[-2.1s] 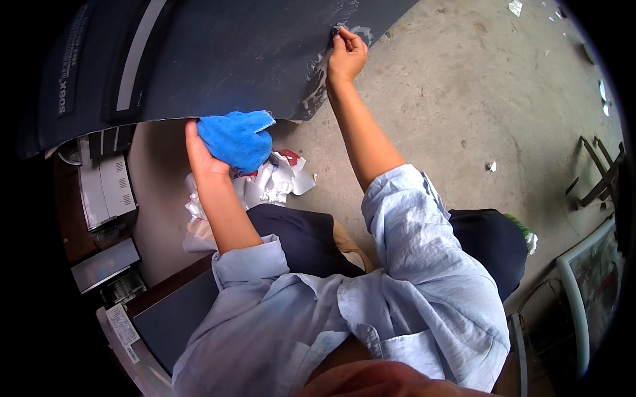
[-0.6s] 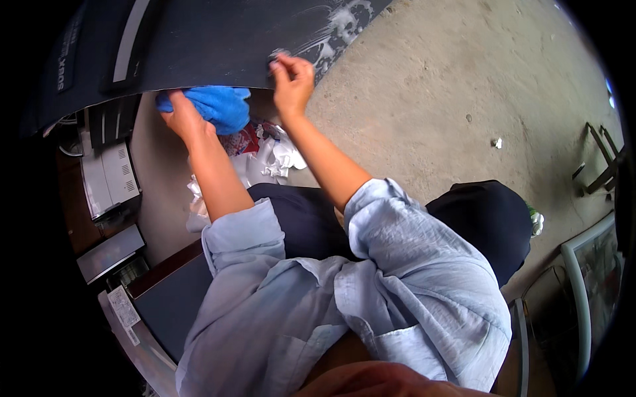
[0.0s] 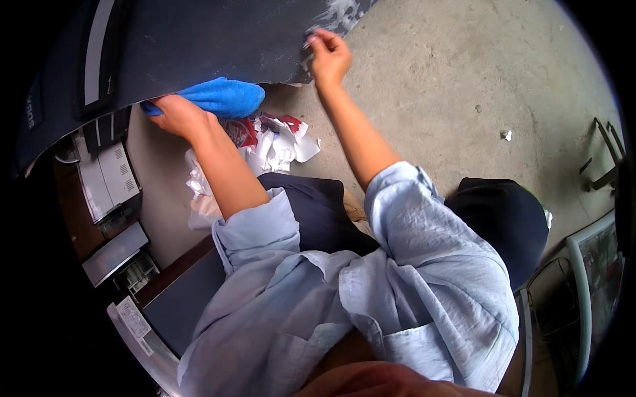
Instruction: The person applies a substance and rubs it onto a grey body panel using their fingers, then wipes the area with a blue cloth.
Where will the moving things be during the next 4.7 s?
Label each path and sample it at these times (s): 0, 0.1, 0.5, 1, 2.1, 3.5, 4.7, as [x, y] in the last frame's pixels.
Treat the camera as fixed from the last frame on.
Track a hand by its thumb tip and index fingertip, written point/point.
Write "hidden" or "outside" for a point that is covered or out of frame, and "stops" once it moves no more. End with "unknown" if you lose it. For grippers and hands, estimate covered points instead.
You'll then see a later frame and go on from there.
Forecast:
small grey scrubbing wad: [311, 36] [318, 31] [313, 29] [302, 32] [301, 26] [298, 47] [320, 56]
right hand: [309, 40]/[313, 34] [314, 35]/[318, 30] [310, 30]/[315, 25] [304, 32]/[323, 30] [299, 35]/[306, 29] [301, 49]/[307, 45] [312, 54]/[317, 52]

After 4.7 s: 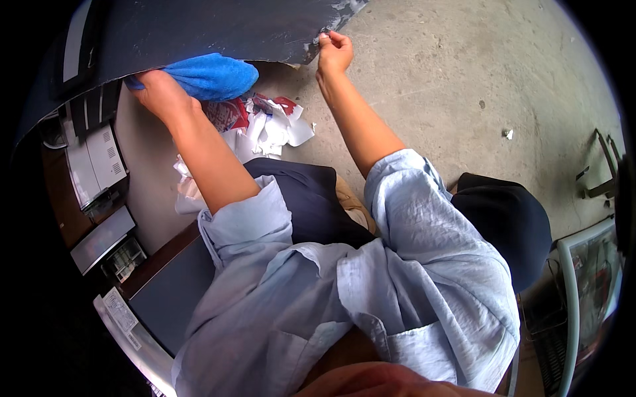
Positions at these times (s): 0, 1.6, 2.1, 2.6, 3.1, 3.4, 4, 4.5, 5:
small grey scrubbing wad: [322, 37] [300, 50] [288, 54] [299, 55] [275, 54] [287, 52] [291, 43] [292, 54] [264, 53]
right hand: [314, 35]/[320, 33] [296, 51]/[300, 49] [290, 56]/[294, 53] [298, 54]/[299, 51] [287, 58]/[289, 53] [290, 53]/[293, 49] [290, 47]/[294, 42] [285, 54]/[291, 50] [268, 58]/[271, 53]

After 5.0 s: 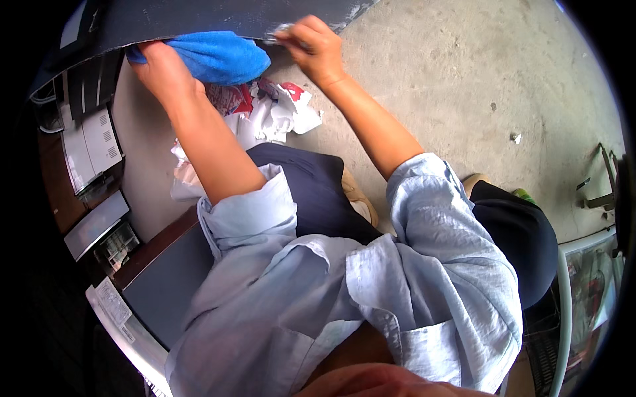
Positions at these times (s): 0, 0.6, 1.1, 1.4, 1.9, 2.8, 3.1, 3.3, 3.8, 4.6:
small grey scrubbing wad: [278, 34] [306, 46] [322, 56] [325, 43] [320, 41] [298, 42] [296, 49] [319, 51] [301, 50] [312, 45]
right hand: [282, 39]/[286, 34] [303, 48]/[306, 45] [326, 52]/[328, 49] [327, 42]/[335, 39] [315, 39]/[324, 38] [301, 42]/[307, 40] [302, 47]/[306, 46] [314, 47]/[318, 47] [305, 46]/[309, 46] [317, 40]/[321, 40]

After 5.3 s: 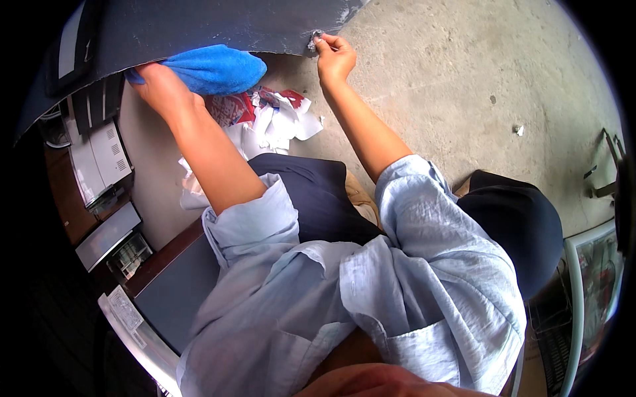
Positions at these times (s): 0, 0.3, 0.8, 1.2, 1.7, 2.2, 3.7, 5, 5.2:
blue cloth: [218, 69] [220, 65] [220, 66] [215, 71] [216, 69] [212, 74] [207, 83] [215, 76] [218, 72]
small grey scrubbing wad: [314, 41] [335, 34] [321, 29] [301, 30] [324, 3] outside [267, 45] outside [338, 8]
right hand: [321, 36]/[327, 35] [333, 31]/[338, 30] [328, 24]/[333, 22] [313, 27]/[316, 23] [319, 9]/[321, 5] outside [272, 47]/[273, 42] [354, 4]/[359, 1] [336, 20]/[339, 8]

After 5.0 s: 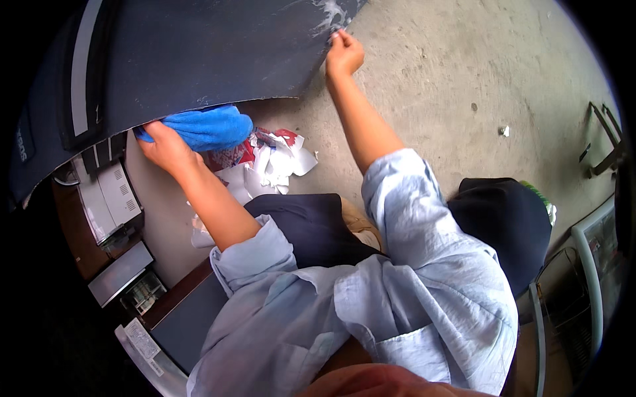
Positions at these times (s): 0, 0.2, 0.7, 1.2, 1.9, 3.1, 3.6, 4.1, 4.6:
small grey scrubbing wad: [335, 34] [312, 47] [302, 28] [300, 16] [307, 4] [316, 15] [335, 2] [339, 9] [353, 4]
right hand: [327, 40]/[331, 36] [312, 59]/[312, 48] [306, 50]/[308, 27] [304, 38]/[307, 12] [311, 26]/outside [318, 34]/[318, 11] [331, 18]/outside [330, 27]/[336, 7] [346, 18]/[347, 1]

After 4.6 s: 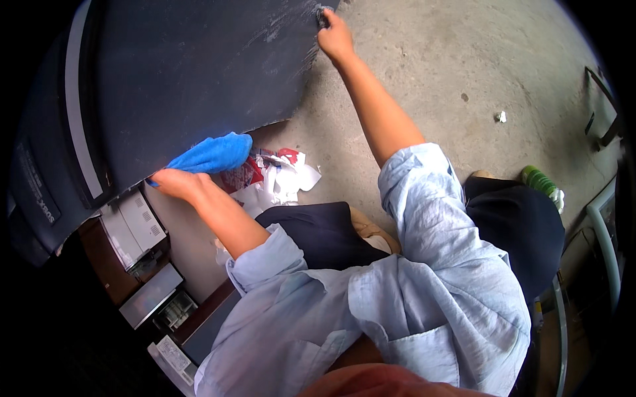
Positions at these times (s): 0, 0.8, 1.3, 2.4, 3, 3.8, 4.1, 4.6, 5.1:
small grey scrubbing wad: [324, 16] [304, 29] [309, 49] [316, 57] [289, 73] [288, 68] [286, 68] [299, 55] [269, 71]
left hand: [141, 160]/[148, 149] [142, 161]/[150, 147] [141, 167]/[147, 154] [141, 161]/[149, 146] [140, 162]/[148, 146] [142, 164]/[148, 149] [142, 163]/[148, 147] [141, 164]/[147, 148] [141, 175]/[145, 160]
right hand: [320, 31]/[318, 14] [312, 45]/[310, 22] [310, 58]/[312, 36] [319, 72]/[317, 51] [296, 96]/[288, 74] [298, 86]/[291, 64] [291, 90]/[287, 66] [296, 70]/[301, 48] [270, 96]/[268, 66]

